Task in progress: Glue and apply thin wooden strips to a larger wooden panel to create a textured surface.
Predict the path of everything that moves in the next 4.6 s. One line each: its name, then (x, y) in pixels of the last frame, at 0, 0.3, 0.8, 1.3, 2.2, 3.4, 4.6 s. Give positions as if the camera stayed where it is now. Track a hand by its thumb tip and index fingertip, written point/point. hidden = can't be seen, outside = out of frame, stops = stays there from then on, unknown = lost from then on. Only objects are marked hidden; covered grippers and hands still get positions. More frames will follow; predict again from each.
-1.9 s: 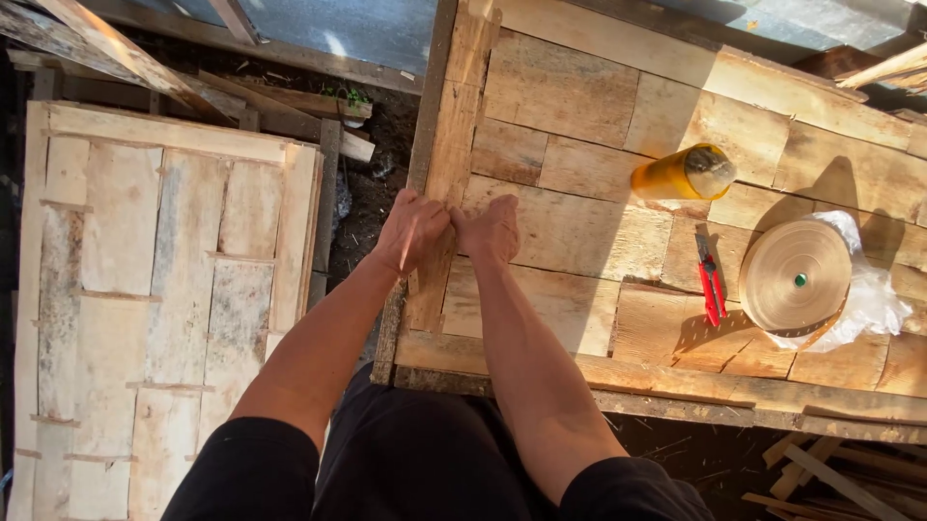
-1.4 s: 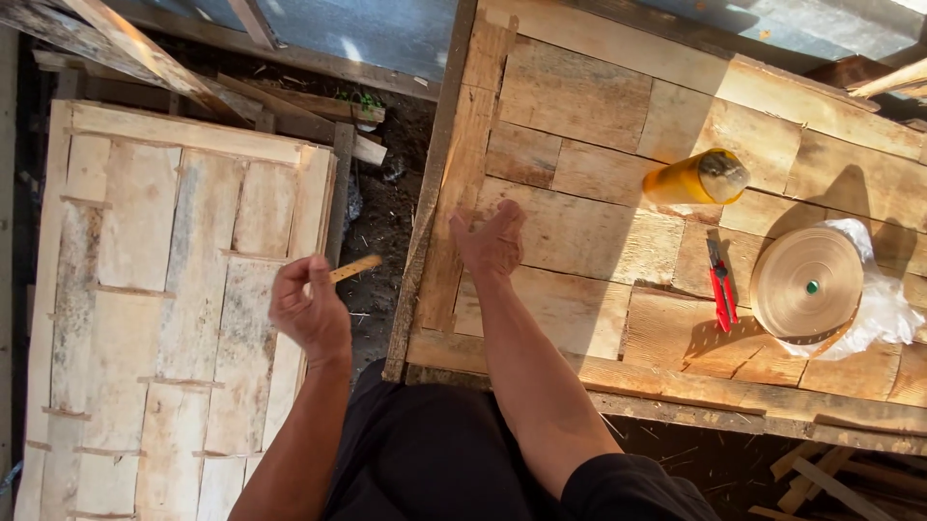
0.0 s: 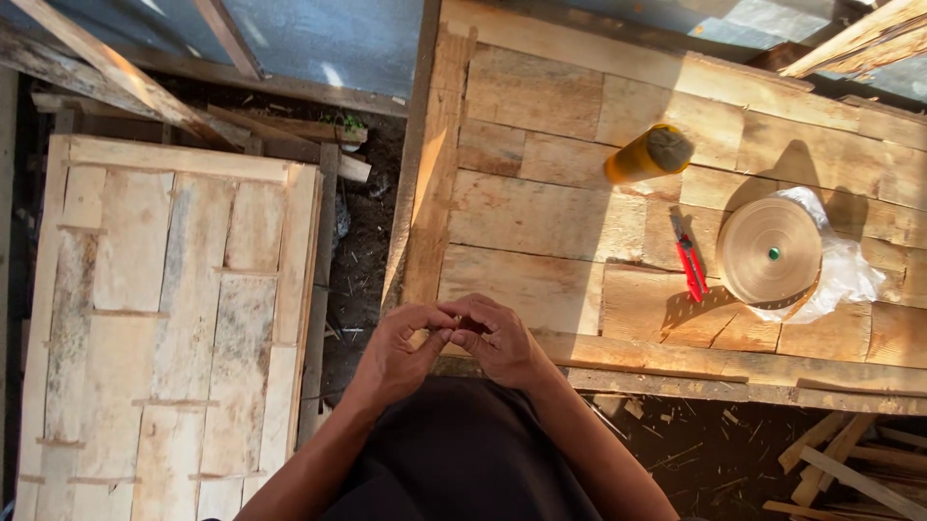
strip of brown paper tape: (453, 323) (530, 306) (646, 219) (648, 173) (711, 136) (651, 173) (503, 208)
left hand: (451, 334)/(455, 328) (531, 315)/(534, 309) (626, 227)/(613, 226) (640, 178)/(601, 145) (657, 178)/(636, 136) (643, 188)/(641, 197) (505, 203)/(504, 212)
right hand: (451, 334)/(444, 312) (534, 310)/(529, 305) (678, 209)/(683, 212) (659, 156)/(663, 158) (784, 104)/(791, 103) (681, 156)/(693, 108) (511, 177)/(507, 179)

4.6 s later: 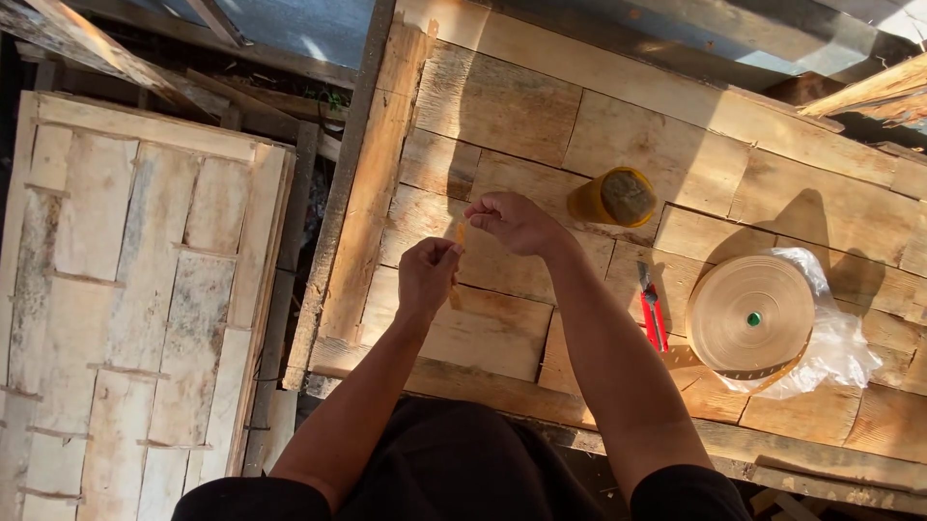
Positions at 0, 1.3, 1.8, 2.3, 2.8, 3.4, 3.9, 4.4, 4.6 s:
strip of brown paper tape: (459, 249) (463, 229) (463, 234) (463, 231) (460, 265) (421, 285) (365, 315) (281, 282) (377, 307)
left hand: (460, 245)/(460, 253) (463, 209)/(461, 227) (462, 212)/(462, 226) (468, 208)/(461, 232) (462, 210)/(460, 238) (493, 261)/(489, 256) (312, 303)/(332, 306) (277, 297)/(291, 295) (364, 267)/(369, 264)
right hand: (470, 218)/(470, 216) (465, 189)/(476, 187) (467, 188)/(480, 183) (462, 202)/(493, 182) (462, 214)/(491, 183) (457, 221)/(492, 175) (480, 162)/(484, 164) (482, 136)/(465, 146) (508, 128)/(490, 141)

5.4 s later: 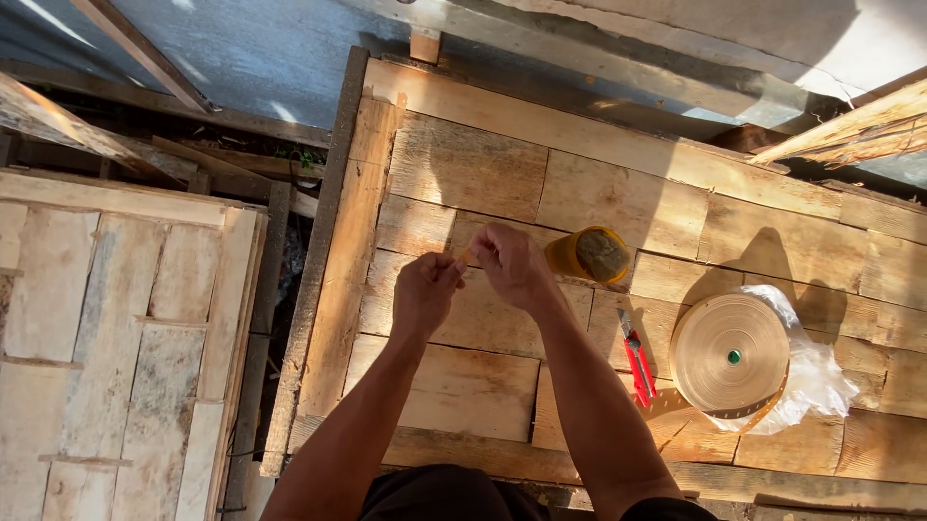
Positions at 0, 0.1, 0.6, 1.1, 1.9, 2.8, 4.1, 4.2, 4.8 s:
strip of brown paper tape: (465, 258) (462, 245) (457, 215) (460, 215) (452, 255) (383, 308) (432, 423) (431, 429) (427, 433)
yellow cup with sponge: (591, 255) (591, 255) (591, 255) (591, 255) (591, 255) (591, 255) (596, 261) (597, 259) (719, 266)
left hand: (466, 261)/(461, 274) (465, 248)/(463, 264) (455, 213)/(461, 235) (456, 220)/(457, 234) (449, 213)/(455, 235) (363, 307)/(382, 301) (416, 375)/(419, 369) (415, 380)/(418, 375) (414, 384)/(417, 379)
right hand: (472, 248)/(483, 253) (477, 227)/(486, 231) (460, 191)/(469, 191) (459, 192)/(468, 193) (452, 207)/(478, 179) (489, 146)/(473, 161) (554, 265)/(609, 251) (557, 260)/(607, 247) (677, 253)/(737, 257)

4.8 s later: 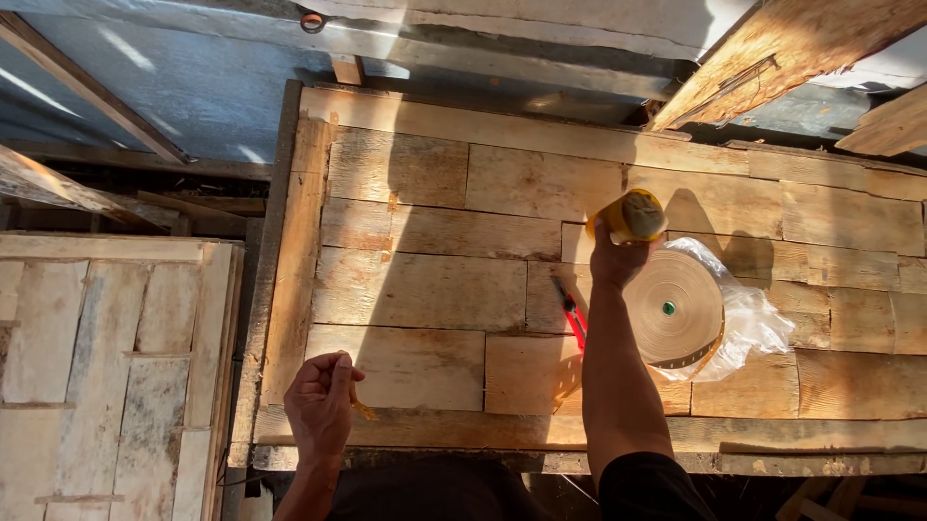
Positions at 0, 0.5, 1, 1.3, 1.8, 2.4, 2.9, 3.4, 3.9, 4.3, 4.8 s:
strip of brown paper tape: (359, 404) (378, 404) (386, 403) (385, 403) (390, 402) (397, 403) (413, 387) (452, 336) (468, 271) (472, 240) (473, 180)
left hand: (342, 358)/(347, 355) (363, 356)/(367, 354) (375, 355)/(380, 355) (374, 355)/(379, 355) (380, 355)/(384, 355) (388, 355)/(390, 355) (406, 338)/(410, 340) (460, 286)/(463, 286) (469, 274)/(473, 274) (469, 243)/(472, 249) (476, 177)/(475, 199)
right hand: (598, 218)/(653, 213) (600, 229)/(652, 220) (571, 268)/(575, 264) (570, 266)/(573, 264) (570, 265)/(573, 263) (570, 263)/(574, 262) (568, 264)/(571, 265) (482, 269)/(480, 259) (471, 265)/(463, 260) (480, 230)/(479, 223) (474, 162)/(482, 149)

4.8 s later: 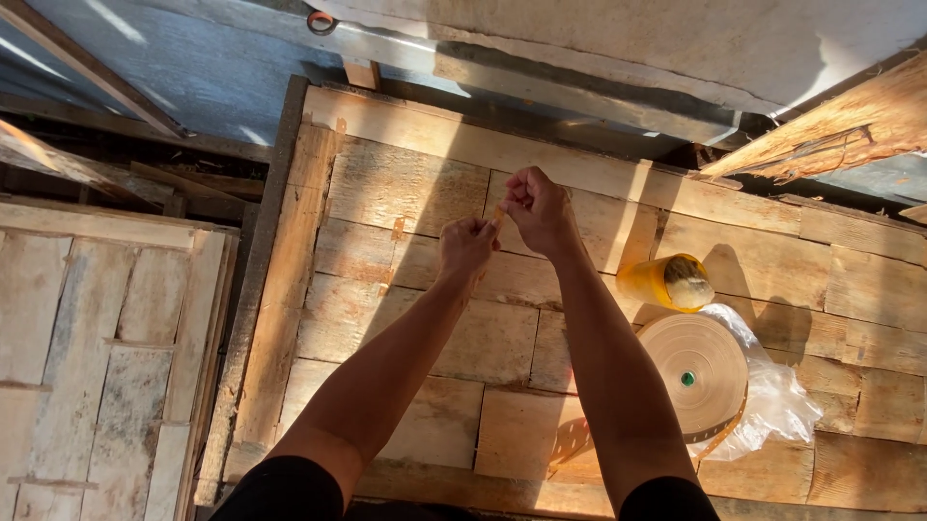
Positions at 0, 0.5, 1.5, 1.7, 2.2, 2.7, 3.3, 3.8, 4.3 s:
strip of brown paper tape: (498, 219) (492, 182) (489, 176) (487, 173) (486, 180) hidden hidden hidden hidden
left hand: (502, 216)/(498, 239) (491, 181)/(488, 200) (491, 176)/(480, 205) (488, 178)/(480, 204) (486, 171)/(483, 200) (489, 180)/(487, 186) (465, 284)/(466, 284) (421, 388)/(417, 381) (453, 296)/(456, 298)
right hand: (502, 200)/(513, 186) (492, 162)/(501, 145) (492, 162)/(509, 147) (493, 150)/(511, 147) (483, 175)/(508, 152) (480, 174)/(510, 148) (499, 161)/(512, 152) (511, 126)/(492, 137) (484, 226)/(473, 221)

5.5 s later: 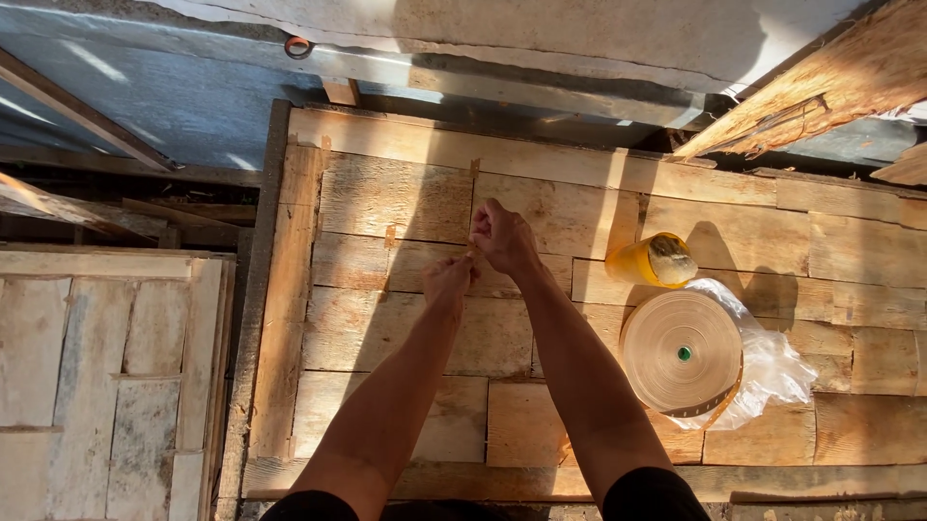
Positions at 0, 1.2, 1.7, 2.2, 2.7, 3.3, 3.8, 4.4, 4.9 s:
strip of brown paper tape: (472, 252) (469, 239) (469, 237) hidden hidden (346, 399) hidden hidden hidden
left hand: (473, 252)/(475, 269) (468, 252)/(471, 271) (467, 253)/(467, 274) (468, 257)/(471, 278) (470, 301)/(466, 300) (355, 406)/(352, 398) (351, 414)/(353, 408) (369, 434)/(373, 429) (435, 456)/(434, 464)
right hand: (472, 236)/(480, 221) (469, 222)/(488, 213) (468, 222)/(489, 213) (463, 252)/(487, 215) (463, 247)/(481, 207) (472, 180)/(458, 185) (506, 174)/(481, 184) (418, 308)/(419, 312) (429, 449)/(426, 450)

